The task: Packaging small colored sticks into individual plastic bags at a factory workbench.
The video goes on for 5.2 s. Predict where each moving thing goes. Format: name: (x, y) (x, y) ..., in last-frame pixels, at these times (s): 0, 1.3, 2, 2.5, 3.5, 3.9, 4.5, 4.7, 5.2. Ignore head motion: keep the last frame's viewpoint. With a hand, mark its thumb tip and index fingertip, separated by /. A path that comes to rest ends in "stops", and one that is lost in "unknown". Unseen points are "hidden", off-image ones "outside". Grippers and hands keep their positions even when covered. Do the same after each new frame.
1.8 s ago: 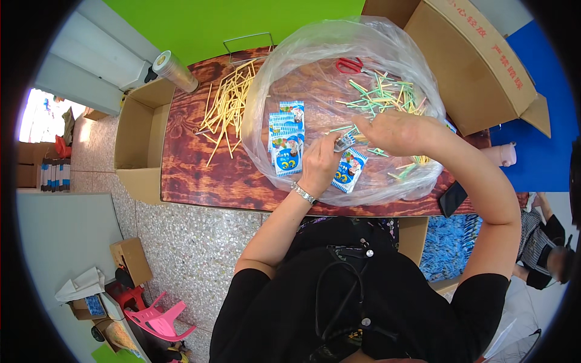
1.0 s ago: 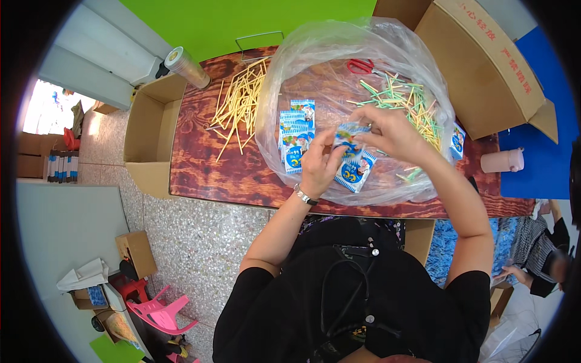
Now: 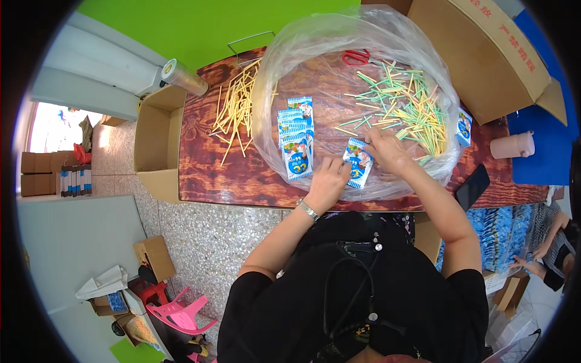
blue printed plastic bag: (358, 162) (371, 156) (368, 154) (359, 155) (342, 150) (351, 148) stops
bunch of colored sticks: hidden hidden (432, 105) (403, 114) (387, 120) (397, 121) (395, 126) (398, 127) (391, 129)
left hand: (346, 174)/(345, 164) (370, 165)/(362, 163) (366, 164)/(358, 160) (361, 162)/(360, 155) (349, 153)/(349, 148) (358, 152)/(347, 150) (354, 153)/(343, 157) stops
right hand: (369, 147)/(371, 138) (425, 130)/(417, 113) (427, 108)/(428, 99) (400, 114)/(398, 117) (390, 128)/(386, 123) (394, 118)/(379, 113) (399, 117)/(386, 108) (397, 123)/(389, 115) (391, 127)/(391, 124)

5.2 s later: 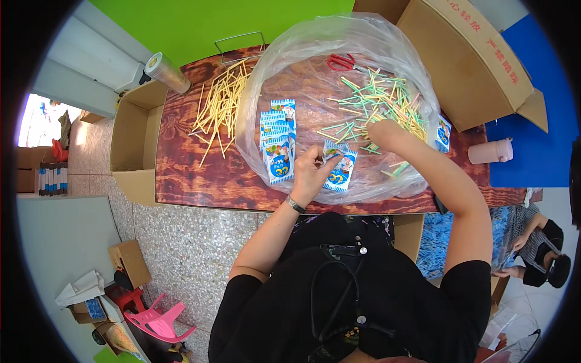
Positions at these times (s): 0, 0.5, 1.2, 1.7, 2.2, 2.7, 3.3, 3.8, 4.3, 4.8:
blue printed plastic bag: (335, 153) (333, 142) (333, 143) (339, 141) (343, 131) (322, 143) (278, 159) stops
blue printed plastic bag: (340, 172) (340, 172) (340, 172) (340, 172) (340, 172) (340, 172) (340, 172) (343, 166) (358, 162) (367, 156)
bunch of colored sticks: (373, 134) (371, 121) (352, 133) (352, 133) hidden hidden hidden hidden hidden hidden
left hand: (337, 158)/(327, 159) (337, 150)/(325, 144) (326, 149)/(328, 135) (335, 147)/(332, 135) (352, 142)/(350, 127) (332, 154)/(329, 137) (280, 172)/(268, 150) (333, 167)/(328, 147) (348, 172)/(344, 170) (361, 167)/(352, 167)
right hand: (374, 132)/(374, 129) (378, 130)/(378, 124) (365, 138)/(368, 127) (372, 138)/(375, 132) (375, 122)/(358, 103) (338, 140)/(329, 130) (303, 149)/(300, 139) (348, 159)/(353, 151) (363, 162)/(364, 156) (406, 153)/(416, 146)

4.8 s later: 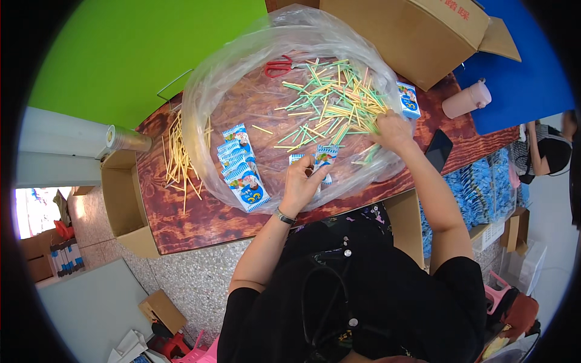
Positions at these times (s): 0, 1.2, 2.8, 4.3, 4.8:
blue printed plastic bag: (324, 158) (294, 158) (279, 150) (249, 193) (249, 193)
bunch of colored sticks: (375, 125) (336, 125) (272, 144) hidden hidden
left hand: (328, 167)/(319, 169) (303, 162)/(293, 169) (287, 165)/(273, 148) (305, 180)/(293, 165) (309, 179)/(286, 155)
right hand: (376, 134)/(384, 122) (341, 126)/(341, 124) (289, 149)/(273, 136) (339, 147)/(339, 133) (321, 155)/(321, 148)

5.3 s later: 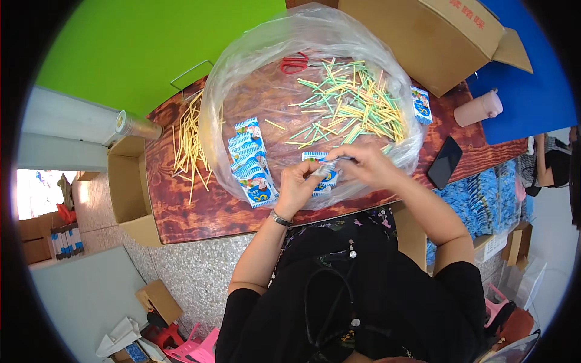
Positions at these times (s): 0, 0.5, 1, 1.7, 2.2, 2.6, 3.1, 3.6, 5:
blue printed plastic bag: (326, 171) (330, 163) (360, 179) (360, 176) (321, 153) (319, 151) (320, 157) (305, 143) (296, 149)
bunch of colored sticks: hidden hidden (349, 130) (355, 109) (346, 116) (326, 103) (326, 137) (336, 123) (317, 130)
left hand: (322, 173)/(322, 170) (322, 173)/(321, 170) (348, 180)/(354, 169) (352, 179)/(356, 172) (320, 159)/(318, 159) (316, 153)/(322, 151) (329, 161)/(317, 163) (307, 155)/(296, 149) (293, 153)/(284, 142)
right hand: (340, 158)/(337, 151) (357, 121)/(357, 112) (359, 135)/(348, 125) (358, 120)/(358, 113) (352, 115)/(353, 113) (322, 113)/(325, 112) (326, 153)/(324, 141) (335, 136)/(339, 129) (333, 129)/(339, 122)

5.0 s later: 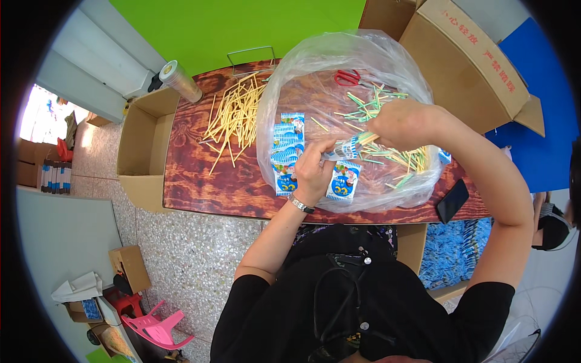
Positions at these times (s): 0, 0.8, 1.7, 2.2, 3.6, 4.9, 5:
blue printed plastic bag: (344, 149) (332, 154) (288, 177) hidden hidden hidden hidden
bunch of colored sticks: (367, 138) (333, 151) hidden hidden hidden hidden hidden
stack of filled blue bags: (288, 151) (288, 151) (287, 156) (291, 180) (289, 160) (485, 247) (483, 256)
left hand: (335, 153)/(332, 141) (332, 170)/(324, 149) (293, 186)/(268, 162) (298, 196)/(268, 160) (303, 179)/(273, 133) (446, 249)/(474, 234) (449, 257)/(474, 245)
right hand: (381, 141)/(386, 136) (347, 152)/(335, 139) (292, 124)/(292, 118) (304, 182)/(288, 157) (293, 134)/(288, 130) (459, 237)/(465, 230) (461, 247)/(464, 241)

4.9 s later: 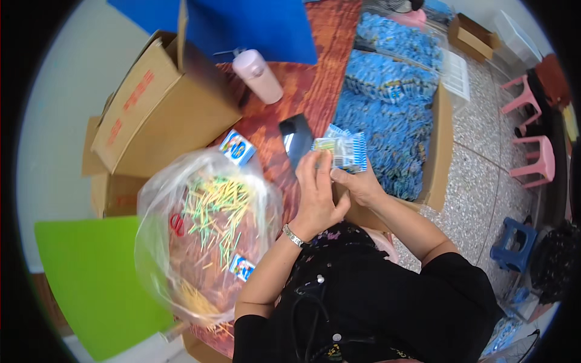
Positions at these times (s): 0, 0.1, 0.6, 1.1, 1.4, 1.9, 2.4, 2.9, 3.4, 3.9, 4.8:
stack of filled blue bags: (342, 151) (367, 138) (408, 124) (403, 123) (415, 109) (406, 85) (420, 88) (412, 80) (428, 85) hidden hidden
left hand: (342, 191)/(327, 152) (359, 183)/(352, 141) (386, 120)/(383, 107) (396, 115)/(393, 114) (374, 113)/(371, 104) (339, 164)/(338, 153) (329, 186)/(329, 171) (294, 205)/(294, 193) (238, 237)/(240, 240) (260, 265)/(251, 260) (257, 269)/(228, 267)
right hand: (330, 171)/(334, 145) (354, 156)/(354, 140) (405, 137)/(403, 122) (397, 144)/(391, 125) (411, 117)/(417, 109) (392, 97)/(414, 84) (400, 101)/(420, 85) (393, 101)/(412, 79) (328, 97)/(329, 96) (221, 210)/(224, 205) (247, 249)/(244, 248)

